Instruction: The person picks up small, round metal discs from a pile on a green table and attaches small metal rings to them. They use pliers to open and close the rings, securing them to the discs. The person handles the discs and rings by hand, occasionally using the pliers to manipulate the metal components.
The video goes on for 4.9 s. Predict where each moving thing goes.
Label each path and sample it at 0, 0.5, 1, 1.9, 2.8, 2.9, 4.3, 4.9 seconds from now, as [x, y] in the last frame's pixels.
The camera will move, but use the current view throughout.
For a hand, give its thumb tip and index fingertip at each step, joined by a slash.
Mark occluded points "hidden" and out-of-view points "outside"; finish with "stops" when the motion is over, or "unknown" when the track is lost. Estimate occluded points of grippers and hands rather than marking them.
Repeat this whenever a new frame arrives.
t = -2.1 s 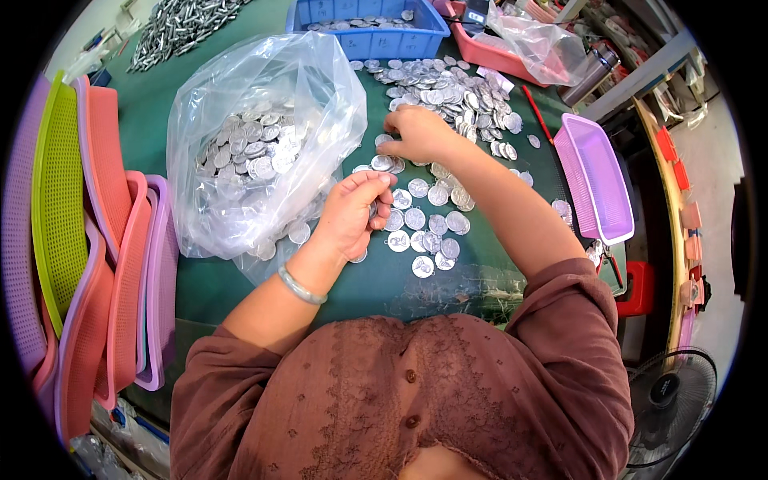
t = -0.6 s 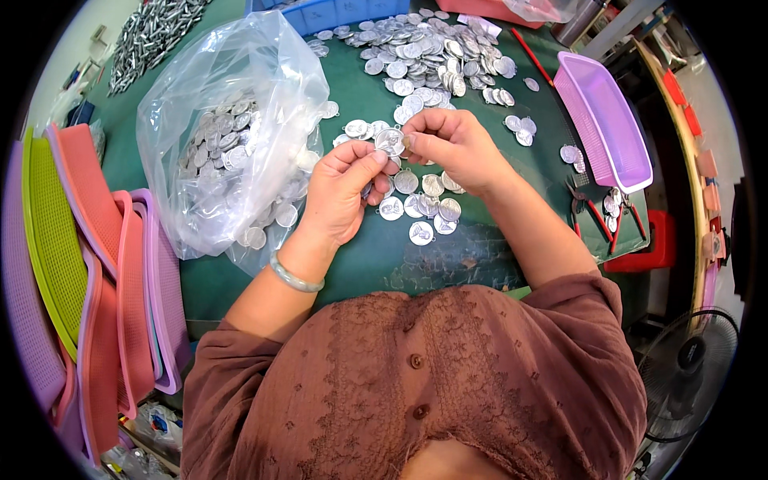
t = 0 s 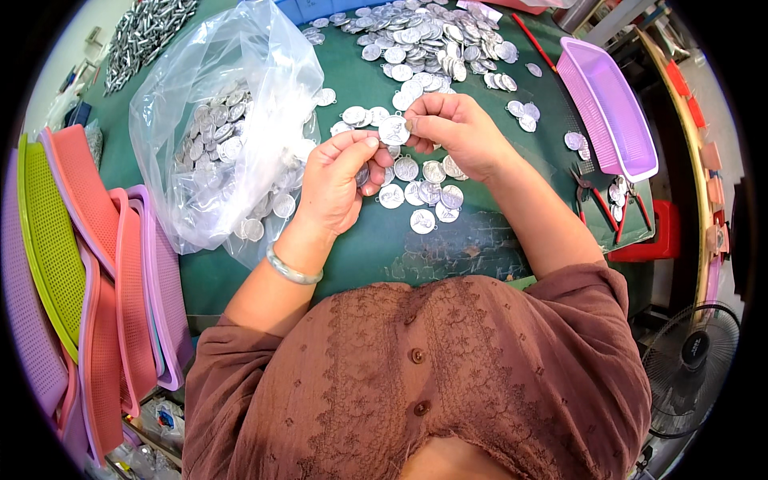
silver metal disc: [394, 130] [392, 131] [391, 133] [390, 135] [369, 141] [369, 141] [377, 154] [387, 139]
right hand: [410, 123]/[406, 128] [408, 122]/[404, 126] [405, 126]/[402, 126] [403, 128]/[400, 128] [399, 150]/[386, 145] [400, 146]/[388, 142] [391, 150]/[392, 147] [401, 135]/[403, 135]

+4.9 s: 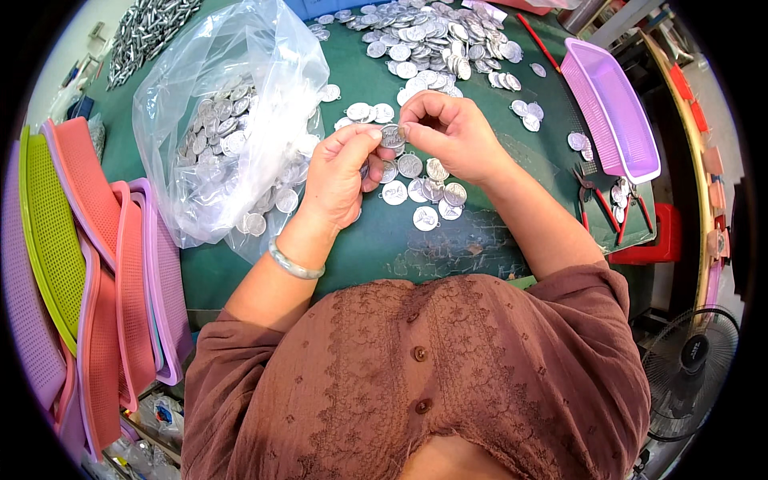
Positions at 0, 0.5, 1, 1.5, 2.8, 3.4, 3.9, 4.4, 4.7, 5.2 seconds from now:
small stack of silver discs: [365, 169] [365, 170] [358, 161] [352, 153] [362, 166] [363, 166] hidden hidden hidden hidden
silver metal disc: hidden hidden hidden hidden [402, 90] [395, 88] [389, 120] [391, 132] stops
right hand: [406, 132]/[407, 131] [406, 135]/[407, 132] [409, 124]/[408, 120] [410, 122]/[408, 117] [418, 103]/[415, 93] [400, 96]/[408, 86] [407, 121]/[401, 123] [413, 128]/[406, 134] stops

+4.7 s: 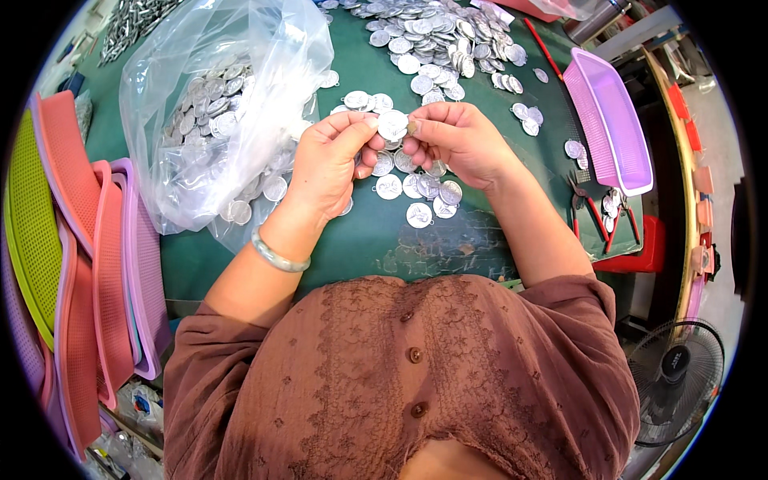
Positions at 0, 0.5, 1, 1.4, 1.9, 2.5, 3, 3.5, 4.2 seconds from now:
left hand: [372, 122]/[378, 125] [369, 123]/[377, 118] [378, 125]/[391, 107] [374, 125]/[394, 109] [359, 110]/[394, 111] [363, 118]/[374, 127] [386, 134]/[390, 133] [380, 128]/[383, 129] unknown
right hand: [414, 125]/[406, 129] [412, 125]/[403, 124] [407, 135]/[405, 123] [407, 136]/[408, 119] [433, 107]/[429, 96] [419, 133]/[419, 112] [409, 135]/[400, 115] [417, 121]/[404, 119] [417, 122]/[403, 120]

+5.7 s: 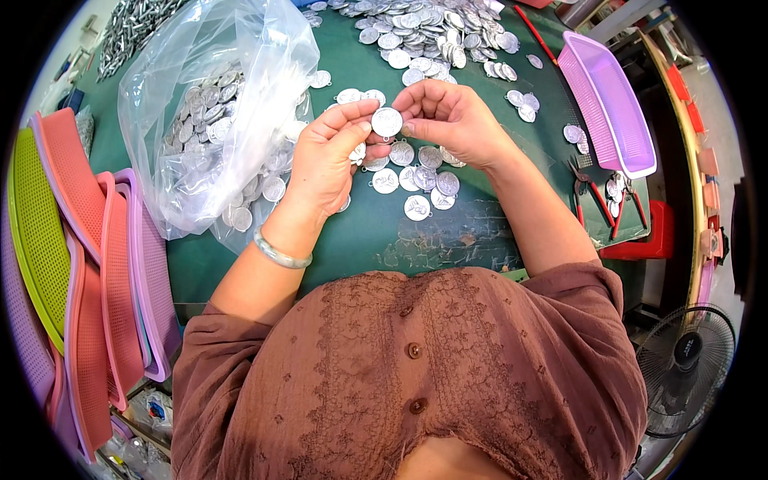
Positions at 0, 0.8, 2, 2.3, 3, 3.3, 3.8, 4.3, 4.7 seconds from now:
red-handled pliers: [586, 190] [586, 190] [587, 213] [600, 206] [538, 235] [535, 223] [523, 212] [512, 198] [568, 189]
small stack of silver discs: [356, 154] [356, 155] [383, 182] [399, 190] hidden hidden hidden hidden [424, 172]
silver metal disc: hidden [428, 128] [415, 149] [425, 159] [479, 161] [484, 162] [473, 162] [460, 156] [452, 139]
left hand: [369, 121]/[376, 106] [366, 126]/[375, 119] [410, 152]/[416, 138] [422, 158]/[425, 155] [480, 157]/[477, 161] [490, 160]/[485, 163] [475, 164]/[480, 170] [461, 159]/[467, 162] [438, 135]/[460, 138]

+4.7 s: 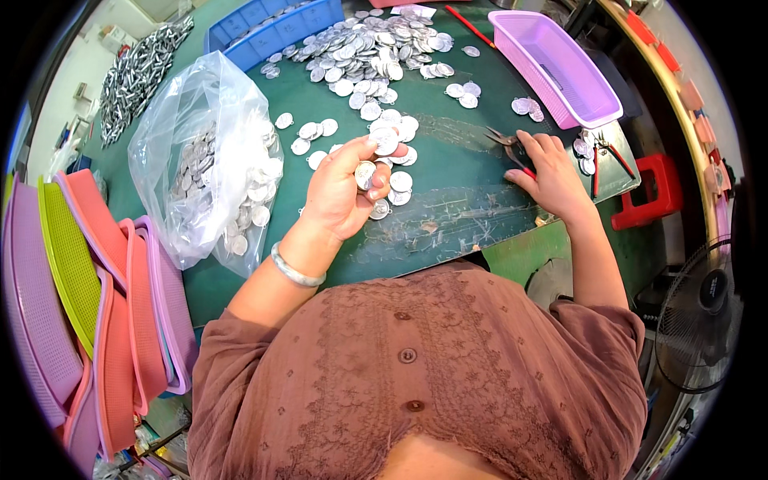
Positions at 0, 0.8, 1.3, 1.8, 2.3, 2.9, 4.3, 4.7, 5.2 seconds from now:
small stack of silver discs: [367, 175] [362, 182] [352, 184] [354, 181] [341, 177] [339, 177] hidden hidden hidden
silver metal disc: [384, 142] [380, 140] [368, 143] [368, 140] [361, 135] [356, 138] hidden hidden hidden
silver metal disc: hidden hidden hidden hidden hidden hidden [399, 155] [403, 156] [377, 148]
left hand: [370, 141]/[392, 139] [356, 143]/[390, 139] [344, 145]/[377, 142] [347, 145]/[374, 144] [343, 146]/[353, 147] [338, 145]/[351, 144] [184, 121]/[182, 108] [316, 150]/[319, 127] [361, 150]/[369, 147]
right hand: [512, 173]/[524, 133] [475, 167]/[474, 140] [389, 142]/[384, 143] [380, 138]/[381, 140] [374, 132]/[374, 133] [371, 138]/[368, 136] [413, 164]/[409, 141] [409, 155]/[406, 143] [393, 137]/[383, 137]

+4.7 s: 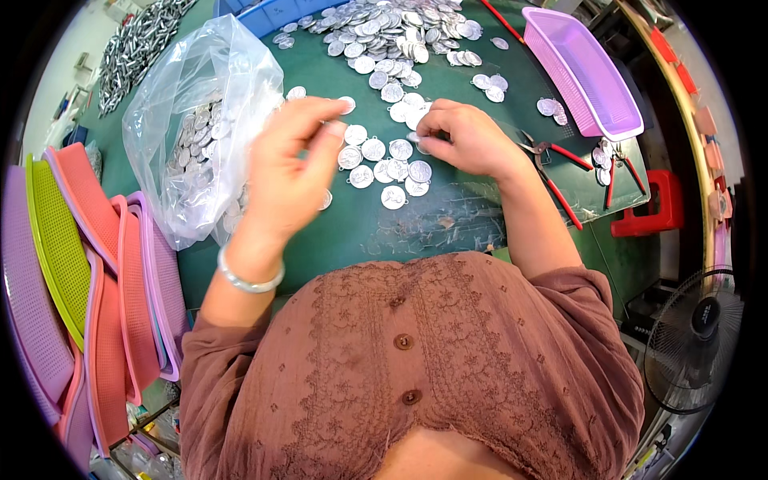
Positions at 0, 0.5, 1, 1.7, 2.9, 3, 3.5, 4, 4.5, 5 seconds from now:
silver metal disc: [424, 144] [399, 133] [399, 129] [395, 136] [369, 163] [371, 167] stops
silver metal disc: hidden hidden hidden hidden [406, 126] [397, 131] [396, 131] [398, 132] [391, 135] [387, 137]
left hand: [337, 131]/[342, 105] [381, 133]/[390, 131] [377, 135]/[389, 128] [373, 132]/[398, 138] [376, 136]/[390, 143] [383, 140]/[393, 146] [382, 141]/[387, 140] [377, 135]/[388, 143] [373, 133]/[389, 137] [387, 145]/[387, 121]
right hand: [430, 144]/[428, 130] [419, 124]/[406, 122] [414, 128]/[409, 130] [410, 132]/[404, 133] [420, 132]/[418, 120] [414, 136]/[411, 125] [411, 124]/[404, 122] [413, 124]/[407, 125] [408, 134]/[401, 129] [427, 113]/[419, 104]

